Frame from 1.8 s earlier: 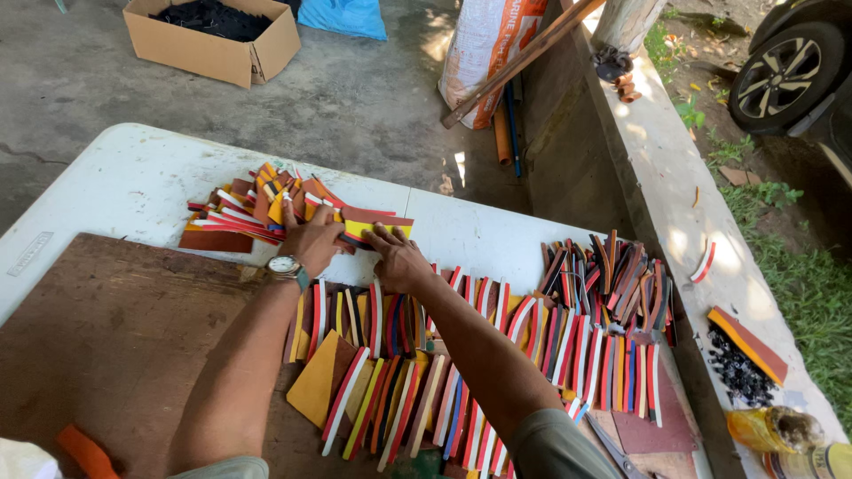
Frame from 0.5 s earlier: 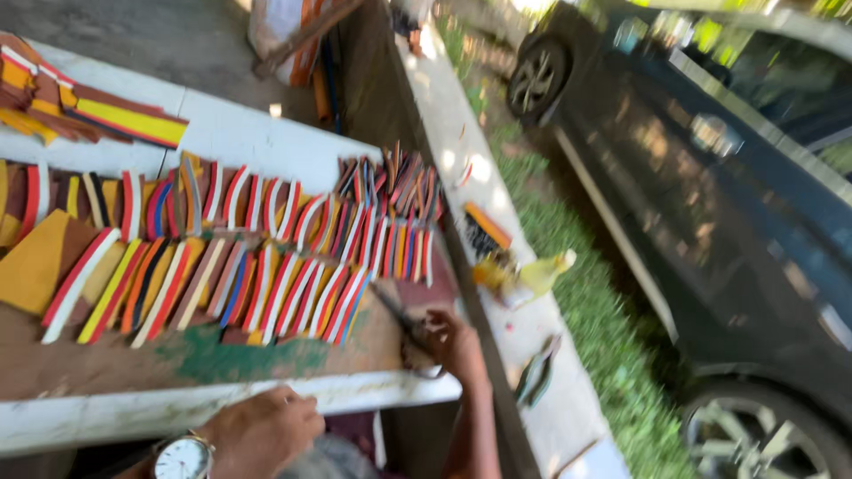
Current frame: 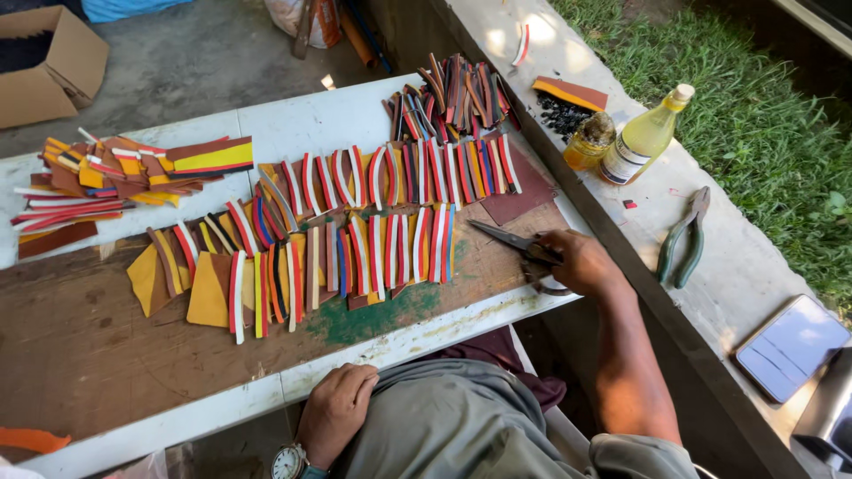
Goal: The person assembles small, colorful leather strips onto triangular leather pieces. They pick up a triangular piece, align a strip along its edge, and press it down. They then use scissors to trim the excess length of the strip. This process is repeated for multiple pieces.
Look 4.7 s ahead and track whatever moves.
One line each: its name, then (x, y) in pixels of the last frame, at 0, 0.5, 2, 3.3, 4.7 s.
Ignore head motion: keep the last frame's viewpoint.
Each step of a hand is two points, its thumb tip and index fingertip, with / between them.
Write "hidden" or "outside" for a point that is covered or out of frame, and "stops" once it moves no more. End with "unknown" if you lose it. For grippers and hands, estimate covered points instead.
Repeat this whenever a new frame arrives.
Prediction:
scissors with wrapped handle: (530, 249) (548, 291) stops
yellow and brown leather piece: (218, 289) (218, 289) (168, 256) (327, 277) (383, 292)
red and white leather strip: (236, 295) (236, 295) (202, 263) (498, 319) (420, 279)
left hand: (372, 380)/(369, 372) (301, 363)/(295, 354) (189, 268)/(168, 256) (340, 269)/(343, 250) (379, 288)/(390, 269)
right hand: (557, 268)/(541, 239) (517, 285)/(523, 268) (274, 316)/(265, 274) (484, 334)/(489, 326) (424, 299)/(421, 263)

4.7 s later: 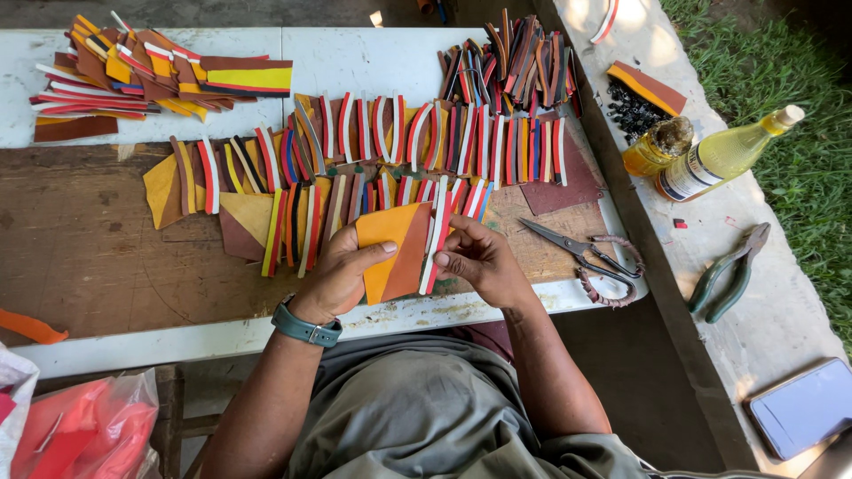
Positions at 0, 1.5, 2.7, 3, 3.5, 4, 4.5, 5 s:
yellow and brown leather piece: (395, 251) (393, 229) (391, 230) (404, 233) (399, 250) (402, 244) stops
red and white leather strip: (435, 237) (435, 222) (430, 216) (430, 223) (430, 237) (433, 228) (431, 233) (428, 225)
left hand: (391, 245)/(402, 225) (408, 266)/(410, 239) (412, 269)/(405, 242) (419, 268)/(413, 243) (410, 245)/(409, 231) (415, 243)/(410, 223) stops
right hand: (439, 258)/(436, 218) (434, 277)/(429, 223) (428, 270)/(433, 225) (425, 269)/(438, 213) (436, 261)/(437, 213) (434, 258)/(435, 219) (435, 250)/(437, 223) (433, 248)/(438, 221)

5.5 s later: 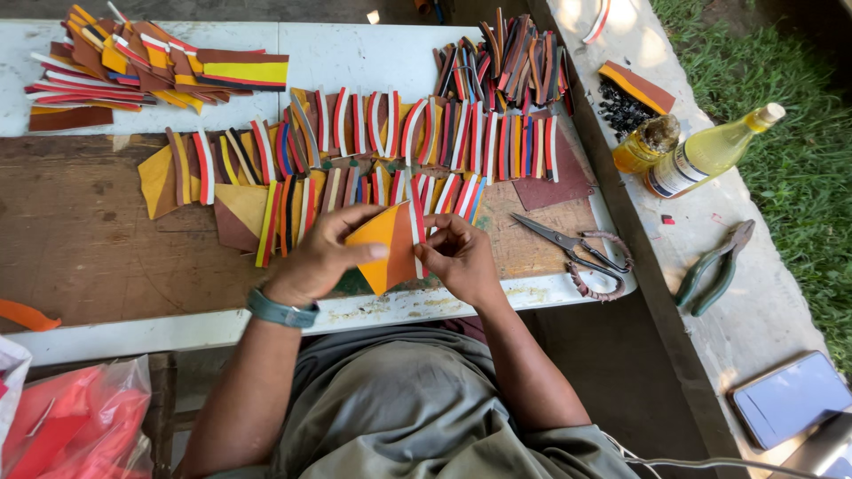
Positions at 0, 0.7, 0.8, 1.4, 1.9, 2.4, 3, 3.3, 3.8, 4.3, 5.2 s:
yellow and brown leather piece: (387, 247) (388, 256) (389, 255) (388, 257) (383, 258) (383, 255) (384, 268) (384, 274) (381, 274) (389, 284) (386, 279)
red and white leather strip: (417, 229) (412, 236) (414, 235) (412, 245) (406, 244) (399, 240) (406, 249) (406, 254) (407, 259) (417, 265) (410, 263)
left hand: (394, 248)/(401, 219) (398, 241)/(388, 224) (399, 241)/(388, 227) (401, 241)/(390, 228) (390, 242)/(377, 231) (384, 242)/(380, 230) (389, 238)/(391, 235) (392, 247)/(390, 243) (392, 246)/(388, 245) (401, 238)/(392, 241) (399, 233)/(397, 233)

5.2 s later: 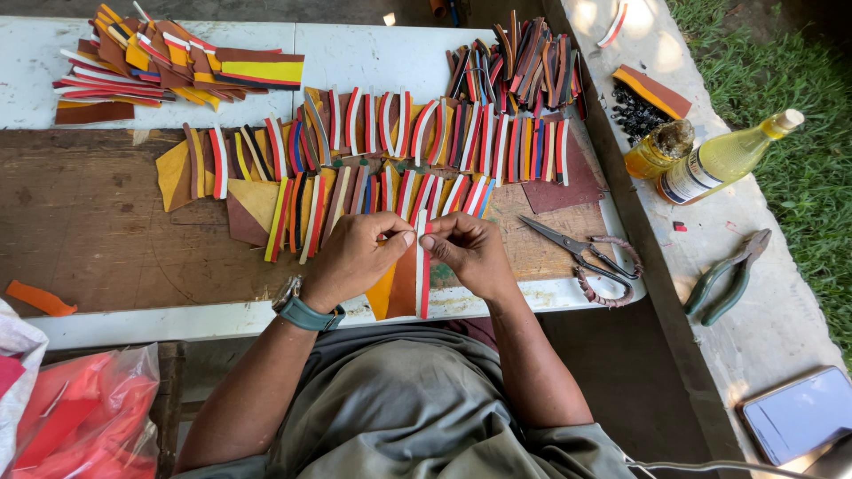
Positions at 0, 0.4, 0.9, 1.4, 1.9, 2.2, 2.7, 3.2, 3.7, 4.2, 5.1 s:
yellow and brown leather piece: (398, 281) (397, 285) (403, 273) (405, 282) (393, 289) (404, 273) (409, 278) (407, 285) (407, 272) (408, 241) (398, 232)
red and white leather strip: (422, 265) (420, 275) (425, 259) (428, 264) (421, 276) (427, 258) (433, 264) (431, 271) (437, 253) (441, 233) (431, 218)
left hand: (412, 235)/(410, 235) (412, 238)/(407, 242) (411, 252)/(407, 231) (411, 247)/(408, 248) (405, 241)/(399, 239) (409, 239)/(408, 239) (413, 237)/(409, 238) (412, 243)/(409, 244) (404, 234)/(400, 219) (417, 239)/(394, 203) (408, 244)/(405, 219)
right hand: (427, 241)/(426, 234) (420, 241)/(420, 242) (426, 246)/(427, 230) (424, 242)/(424, 246) (416, 247)/(423, 248) (428, 236)/(424, 233) (429, 233)/(428, 235) (426, 245)/(422, 239) (435, 239)/(434, 243) (444, 225)/(439, 227) (432, 240)/(433, 243)

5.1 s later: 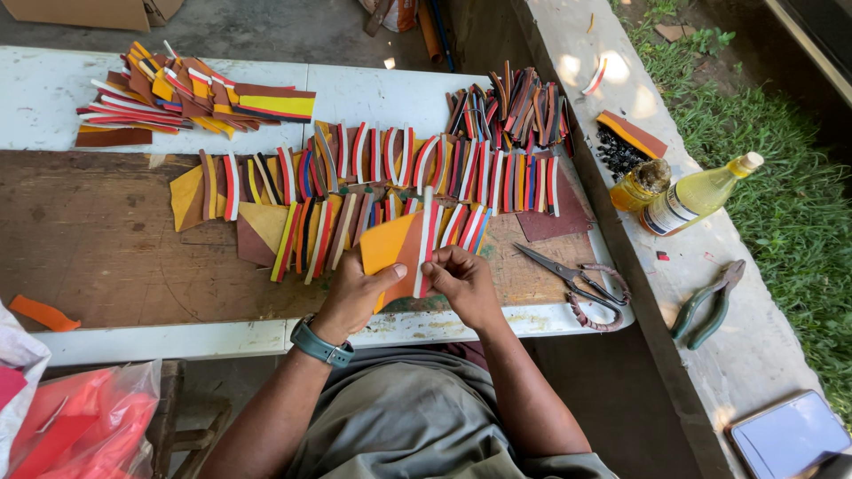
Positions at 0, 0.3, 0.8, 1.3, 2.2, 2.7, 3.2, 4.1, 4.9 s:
scissors with wrapped handle: (568, 274) (568, 274) (568, 274) (568, 274) (568, 274) (581, 293) (565, 277) (437, 282) (442, 284)
yellow and brown leather piece: (395, 257) (403, 254) (408, 257) (401, 268) (378, 221) (373, 208) (364, 189) (375, 184) (381, 183)
red and white leather strip: (426, 245) (429, 249) (437, 256) (435, 255) (390, 253) (381, 242) (374, 225) (380, 220) (389, 221)
left hand: (405, 268)/(402, 245) (410, 268)/(400, 247) (416, 269)/(408, 248) (384, 258)/(397, 250) (415, 245)/(428, 236) (407, 244)/(407, 227) (403, 226)/(395, 202) (421, 224)/(414, 206) (427, 222)/(420, 206)
right hand: (427, 266)/(428, 268) (427, 268)/(426, 270) (430, 271)/(434, 275) (435, 269)/(434, 261) (559, 286)/(562, 260) (607, 313)/(601, 293) (530, 320)/(541, 297) (416, 299)/(430, 306) (425, 302)/(438, 306)

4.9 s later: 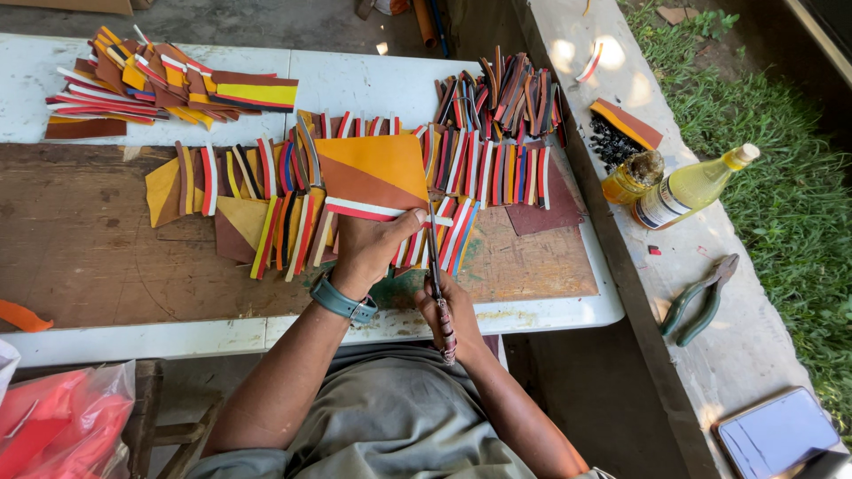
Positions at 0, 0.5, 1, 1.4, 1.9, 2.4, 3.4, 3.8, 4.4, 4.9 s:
scissors with wrapped handle: (435, 279) (448, 278) (460, 275) (470, 262) (455, 273) (491, 256) (529, 253) (565, 264) (535, 253) (557, 262)
yellow and brown leather piece: (373, 174) (394, 172) (414, 168) (410, 173) (410, 193) (416, 205) (240, 86) (265, 74) (228, 88) (228, 88)
red and white leather strip: (381, 214) (399, 210) (414, 205) (408, 211) (405, 228) (411, 237) (239, 115) (264, 91) (218, 98) (218, 98)
left hand: (420, 215)/(414, 199) (435, 214)/(428, 195) (448, 214)/(442, 191) (445, 219)/(439, 193) (443, 230)/(443, 214) (446, 241)/(441, 222) (263, 121)/(260, 121) (275, 105)/(265, 104) (197, 133)/(184, 136) (200, 251)/(188, 244)
right hand: (419, 296)/(433, 300) (432, 295)/(440, 300) (441, 287)/(449, 301) (450, 277)/(451, 289) (435, 278)/(439, 285) (467, 262)/(462, 283) (521, 278)/(526, 266) (566, 285)/(580, 269) (539, 273)/(552, 253) (505, 272)/(503, 265)

